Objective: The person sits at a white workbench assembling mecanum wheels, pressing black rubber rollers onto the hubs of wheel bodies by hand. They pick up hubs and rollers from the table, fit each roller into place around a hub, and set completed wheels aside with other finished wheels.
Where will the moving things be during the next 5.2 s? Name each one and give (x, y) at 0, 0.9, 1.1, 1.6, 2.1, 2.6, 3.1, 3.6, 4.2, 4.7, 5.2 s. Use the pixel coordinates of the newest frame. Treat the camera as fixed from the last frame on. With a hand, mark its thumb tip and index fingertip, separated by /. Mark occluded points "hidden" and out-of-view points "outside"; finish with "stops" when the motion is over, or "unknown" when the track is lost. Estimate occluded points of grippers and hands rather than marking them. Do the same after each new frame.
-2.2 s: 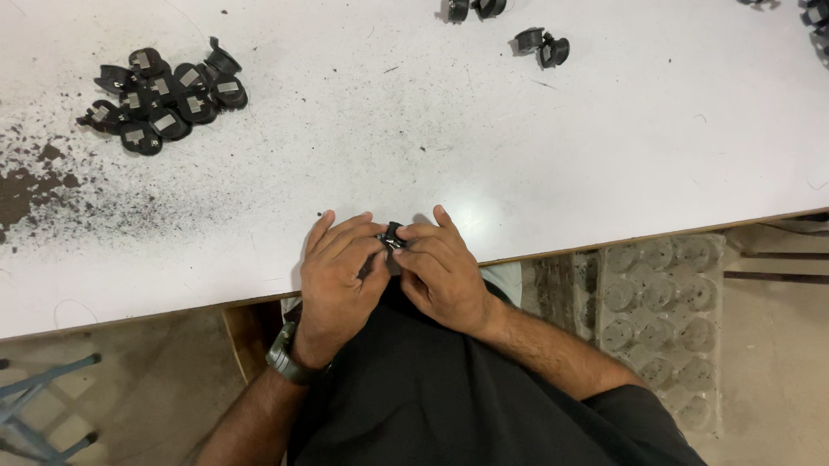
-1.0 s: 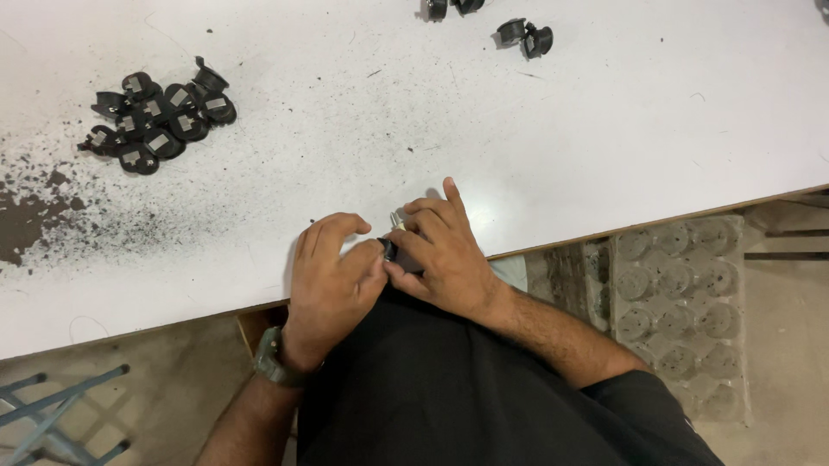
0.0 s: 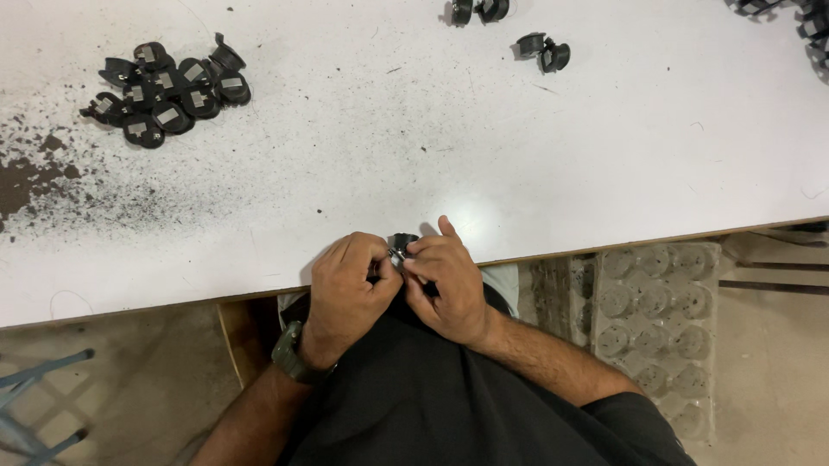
black plastic spool-shaped part: (403, 245) (487, 120) stops
black plastic spool-shaped part: (232, 88) (232, 88) (235, 88) (376, 243) (399, 243) (391, 246) stops
small blade tool with pale handle: (412, 263) (461, 192) (443, 200) (395, 216) (413, 213) (413, 220) (415, 268) (413, 270) (409, 272) (411, 274) (401, 274)
left hand: (386, 256)/(381, 257) (261, 123)/(221, 90) (262, 84)/(218, 68) (388, 255)/(373, 218) (387, 256)/(397, 231) (376, 272)/(372, 253) (393, 271)/(392, 255) (384, 269)/(381, 264) (381, 273)/(382, 266) (390, 267)/(386, 268) (382, 269)/(379, 263)
right hand: (407, 274)/(409, 265) (460, 203)/(463, 187) (449, 214)/(445, 202) (389, 267)/(384, 227) (402, 261)/(408, 230) (394, 267)/(407, 238) (411, 275)/(413, 267) (409, 275)/(408, 266) (408, 280)/(408, 274) (403, 279)/(404, 271) (403, 287)/(409, 286)

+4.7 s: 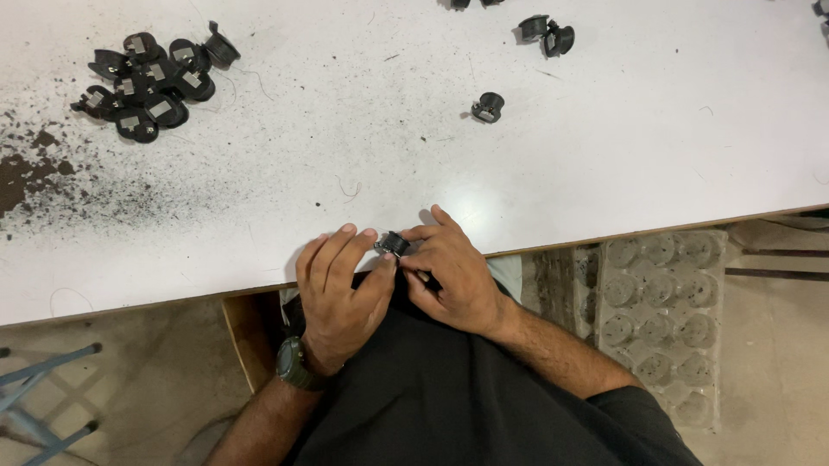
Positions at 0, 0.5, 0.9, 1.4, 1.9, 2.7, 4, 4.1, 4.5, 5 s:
small blade tool with pale handle: (412, 267) (402, 267) (400, 265) (405, 268) (409, 255) (415, 234) (406, 219) stops
left hand: (390, 259)/(387, 261) (383, 261)/(380, 256) (381, 262)/(382, 253) (378, 263)/(379, 252) (378, 262)/(379, 251) (382, 263)/(388, 254) (368, 262)/(368, 258) (367, 257)/(365, 255) stops
right hand: (404, 271)/(405, 263) (404, 280)/(410, 279) (403, 273)/(403, 271) (401, 272)/(401, 268) (402, 268)/(398, 267) (394, 277)/(402, 251) (388, 262)/(398, 236) (388, 264)/(395, 236) stops

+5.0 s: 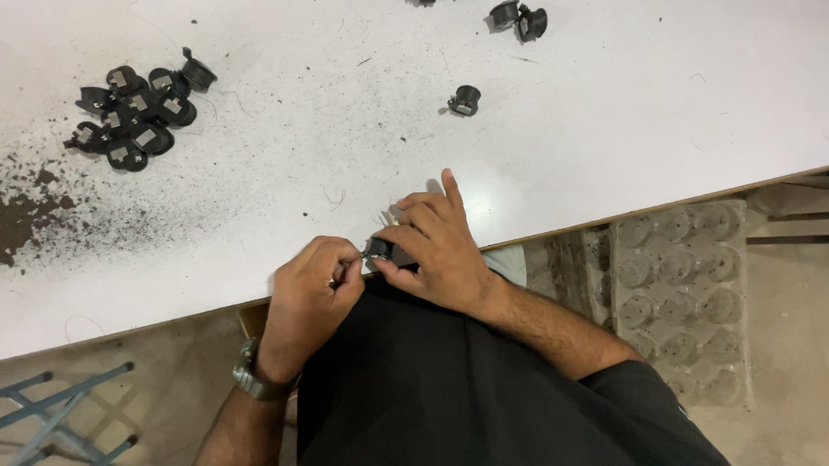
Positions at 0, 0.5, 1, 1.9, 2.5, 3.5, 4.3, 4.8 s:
black plastic spool-shaped part: (464, 101) (464, 101) (464, 101) (475, 64) (486, 24) stops
black plastic spool-shaped part: (378, 249) (389, 243) (394, 229) (459, 122) (513, 36) stops
black plastic spool-shaped part: (88, 136) (88, 136) (88, 136) (88, 136) (292, 237) (380, 239) stops
small blade tool with pale handle: (390, 217) (406, 263) (411, 219) (420, 139) (420, 210) (410, 236) (403, 266) (402, 266)
left hand: (357, 260)/(351, 258) (373, 253)/(366, 257) (379, 251)/(371, 249) (108, 188)/(49, 143) (308, 245)/(295, 216) (371, 261)/(365, 250) stops
right hand: (378, 264)/(381, 235) (399, 268)/(399, 259) (407, 248)/(404, 241) (433, 143)/(427, 128) (426, 224)/(423, 212) (409, 260)/(404, 251) (396, 269)/(394, 261) (395, 270)/(395, 263)

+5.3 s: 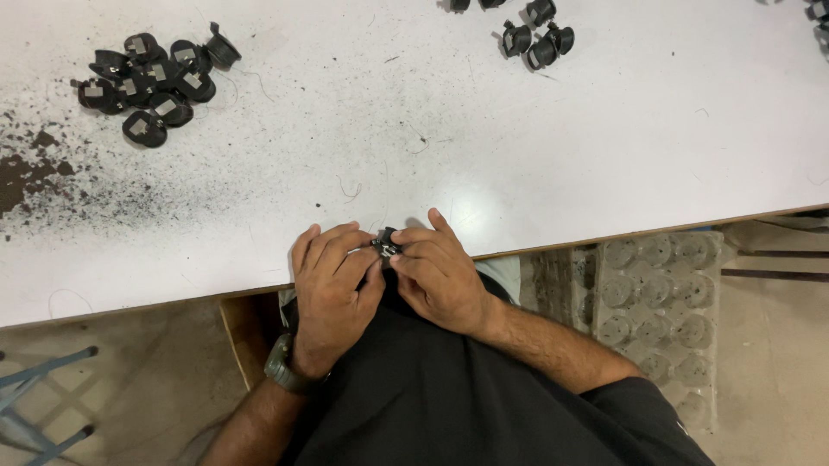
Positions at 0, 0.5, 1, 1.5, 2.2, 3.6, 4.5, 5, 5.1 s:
black plastic spool-shaped part: (386, 242) (388, 238) (386, 247) (390, 243) (391, 244) (520, 89) stops
black plastic spool-shaped part: (222, 49) (222, 49) (222, 49) (222, 49) (222, 49) (365, 234) (381, 234) stops
small blade tool with pale handle: (410, 242) (411, 215) (402, 221) (409, 272) (406, 268) (388, 210) (398, 211) stops
left hand: (374, 262)/(375, 255) (369, 250)/(368, 241) (370, 250)/(368, 248) (376, 256)/(371, 254) (376, 255)/(372, 254) (359, 249)/(357, 234) (359, 275)/(369, 258) (368, 255)/(365, 249) (365, 254)/(363, 249)
right hand: (398, 267)/(396, 266) (394, 258)/(402, 232) (394, 265)/(398, 235) (399, 276)/(400, 262) (401, 273)/(399, 263) (379, 264)/(378, 222) (383, 255)/(398, 228) stops

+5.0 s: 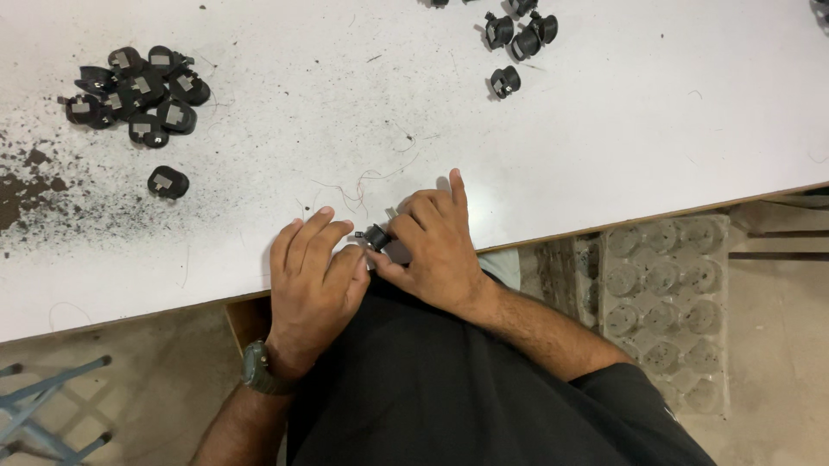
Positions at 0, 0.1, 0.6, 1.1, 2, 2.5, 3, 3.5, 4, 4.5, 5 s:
small blade tool with pale handle: (392, 214) (395, 213) (399, 262) (398, 265) (397, 266) (386, 263) (392, 236) (397, 210) (389, 217) (401, 270) (417, 235)
right hand: (374, 256)/(390, 229) (378, 257)/(392, 231) (388, 265)/(387, 254) (388, 264)/(386, 257) (386, 264)/(386, 257) (387, 269)/(387, 265) (387, 258)/(383, 258) (382, 253)/(389, 226) (383, 261)/(383, 232) (389, 271)/(389, 263) (391, 266)/(389, 262)

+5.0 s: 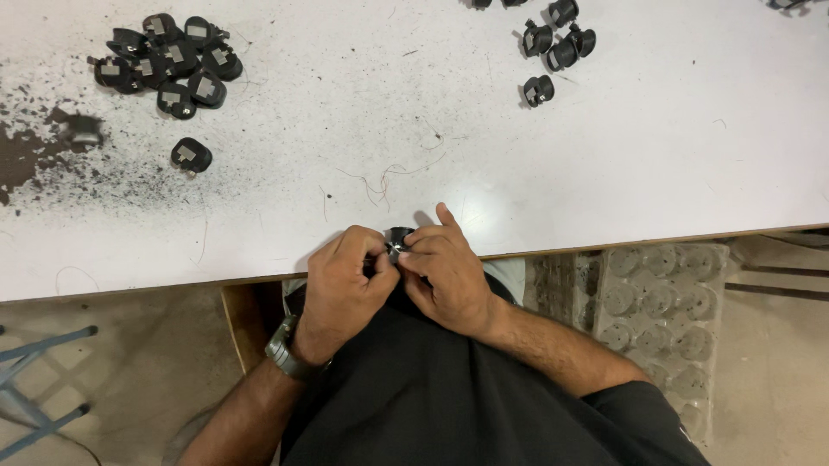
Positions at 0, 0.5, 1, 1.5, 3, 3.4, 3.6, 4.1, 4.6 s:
black plastic spool-shaped part: (399, 241) (491, 136) stops
black plastic spool-shaped part: (192, 155) (206, 157) (394, 237) (393, 238) (388, 238) (394, 235) (397, 238) (396, 243) (393, 246)
small blade tool with pale handle: (433, 236) (454, 201) (407, 210) (415, 240) hidden (413, 207) (413, 211) (409, 217) (406, 219)
left hand: (386, 252)/(379, 249) (227, 161)/(195, 161) (384, 254)/(387, 236) (378, 253)/(376, 245) (378, 254)/(380, 251) (372, 248)/(379, 214) (369, 242)/(371, 230) (371, 261)/(374, 254) (382, 257)/(383, 254)
right hand: (403, 265)/(404, 261) (458, 210)/(451, 202) (397, 257)/(399, 224) (410, 268)/(410, 255) (397, 267)/(395, 264) (401, 254)/(406, 221) (398, 255)/(402, 224) (395, 260)/(402, 231) (391, 264)/(398, 231)

